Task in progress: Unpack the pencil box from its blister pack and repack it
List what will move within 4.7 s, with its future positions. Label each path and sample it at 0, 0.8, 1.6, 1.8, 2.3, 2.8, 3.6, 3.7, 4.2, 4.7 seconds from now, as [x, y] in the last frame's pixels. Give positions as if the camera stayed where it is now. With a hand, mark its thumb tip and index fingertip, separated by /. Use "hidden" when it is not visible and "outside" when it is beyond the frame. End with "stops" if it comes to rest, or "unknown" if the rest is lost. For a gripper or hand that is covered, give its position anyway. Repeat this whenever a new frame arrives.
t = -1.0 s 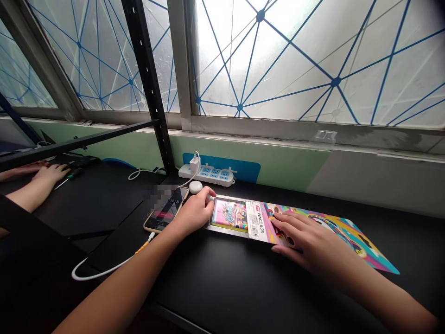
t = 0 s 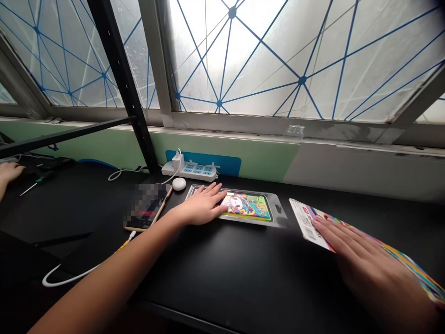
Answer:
colorful printed backing card: [365, 250] [247, 226] stops
green cartoon pencil box: [235, 204] [241, 202] [256, 220] [252, 251] [258, 258] [265, 261] [253, 255] [253, 255] [254, 265] [257, 251]
left hand: [230, 207]/[228, 191] [234, 203]/[234, 195] [228, 222]/[235, 211] [217, 254]/[235, 256] [212, 276]/[214, 223] [216, 272]/[208, 219] [217, 281]/[207, 216] [216, 280]/[205, 213] [213, 279]/[208, 222] [214, 271]/[205, 214]
right hand: [336, 253]/[312, 228] [250, 209]/[251, 199] [283, 226]/[274, 206] [307, 280]/[285, 261] [299, 292]/[291, 248] [307, 237]/[294, 246] [253, 248]/[255, 241] [246, 240]/[253, 242] [302, 312]/[289, 308] [303, 279]/[299, 233]

